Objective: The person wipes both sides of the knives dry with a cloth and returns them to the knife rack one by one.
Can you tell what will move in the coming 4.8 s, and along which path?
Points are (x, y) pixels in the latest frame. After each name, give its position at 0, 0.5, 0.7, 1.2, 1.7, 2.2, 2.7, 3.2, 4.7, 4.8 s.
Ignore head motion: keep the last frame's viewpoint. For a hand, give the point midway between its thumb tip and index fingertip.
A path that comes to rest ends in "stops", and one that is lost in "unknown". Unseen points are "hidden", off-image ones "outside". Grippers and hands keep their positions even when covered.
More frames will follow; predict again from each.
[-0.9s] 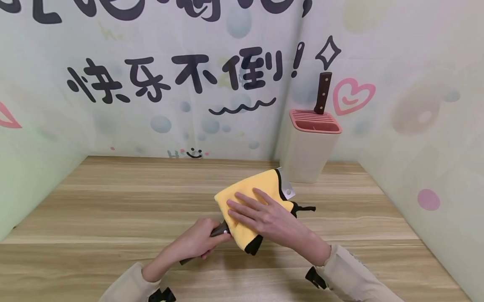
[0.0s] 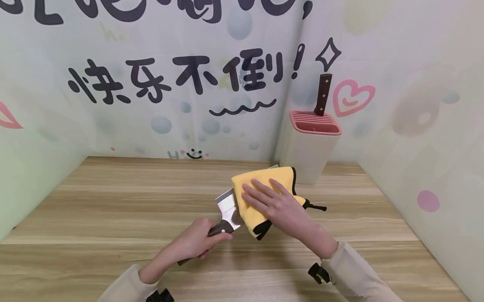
yellow cloth with black trim: (266, 198) (277, 192) (282, 189) (288, 186) (291, 186) (283, 191) (270, 198) (259, 206) (265, 200) (268, 199)
right hand: (255, 198) (266, 189) (270, 186) (275, 183) (277, 183) (268, 188) (256, 196) (246, 210) (254, 201) (256, 199)

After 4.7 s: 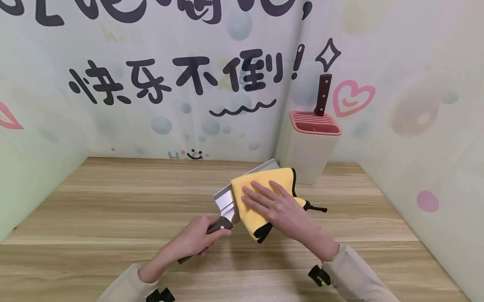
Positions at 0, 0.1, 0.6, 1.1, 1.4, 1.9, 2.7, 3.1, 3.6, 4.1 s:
yellow cloth with black trim: (265, 200) (268, 199) (278, 194) (287, 189) (291, 186) (294, 186) (279, 195) (270, 200) (262, 206) (258, 208)
right hand: (254, 201) (256, 199) (267, 191) (277, 187) (279, 185) (280, 185) (265, 193) (256, 199) (249, 207) (245, 212)

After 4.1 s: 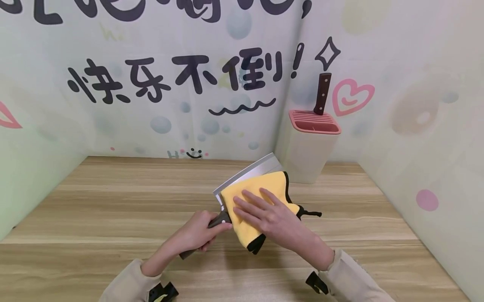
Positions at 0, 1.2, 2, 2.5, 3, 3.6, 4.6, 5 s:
steel cleaver with dark handle: (222, 203) (233, 195) (231, 194) (232, 195) (232, 196) (227, 200) (217, 203) (224, 202)
yellow cloth with black trim: (257, 207) (276, 195) (290, 184) (292, 185) (287, 190) (268, 202) (254, 209) (262, 204)
right hand: (245, 211) (264, 192) (277, 182) (277, 182) (271, 186) (252, 202) (242, 213) (250, 204)

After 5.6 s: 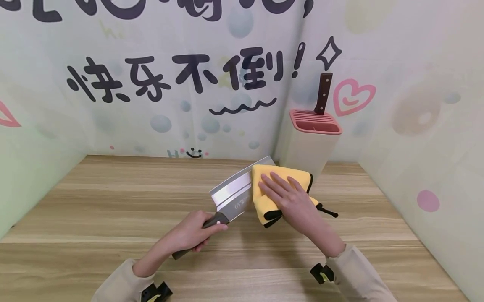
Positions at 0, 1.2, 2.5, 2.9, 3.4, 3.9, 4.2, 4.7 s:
steel cleaver with dark handle: (232, 199) (233, 201) (222, 206) (222, 206) (229, 204) (233, 202) stops
yellow cloth with black trim: (282, 192) (289, 190) (257, 206) (256, 205) (265, 200) (279, 193) (286, 189) (288, 188)
right hand: (270, 190) (274, 187) (244, 207) (244, 207) (253, 200) (266, 191) (274, 186) (274, 185)

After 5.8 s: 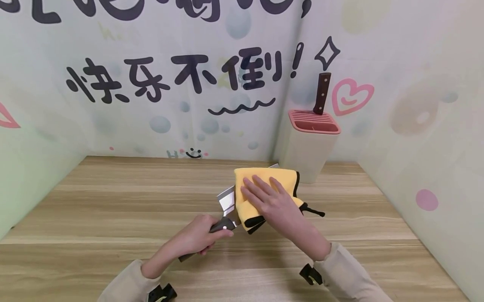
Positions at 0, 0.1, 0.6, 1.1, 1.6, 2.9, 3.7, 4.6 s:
steel cleaver with dark handle: (230, 206) (228, 207) (218, 226) (217, 228) (227, 208) (234, 207) (233, 205) (226, 206)
yellow cloth with black trim: (267, 196) (265, 197) (252, 201) (250, 202) (261, 195) (287, 183) (287, 184) (261, 201)
right hand: (251, 194) (249, 196) (239, 203) (237, 204) (248, 194) (274, 180) (272, 181) (246, 199)

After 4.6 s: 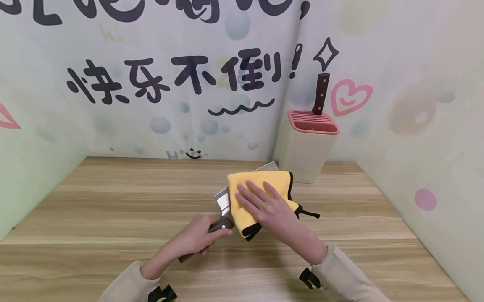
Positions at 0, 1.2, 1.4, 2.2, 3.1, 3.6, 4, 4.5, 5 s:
steel cleaver with dark handle: (225, 206) (232, 203) (232, 202) (232, 202) (219, 204) (223, 200) (229, 196) (229, 194) (228, 192)
yellow cloth with black trim: (261, 200) (277, 191) (283, 187) (278, 194) (257, 210) (262, 205) (274, 196) (286, 189) (293, 183)
left hand: (225, 235) (222, 235) (221, 235) (224, 234) (224, 232) (223, 230) (222, 234) (211, 227) (209, 224)
right hand: (246, 198) (265, 188) (271, 185) (263, 192) (245, 209) (249, 204) (262, 193) (274, 186) (283, 183)

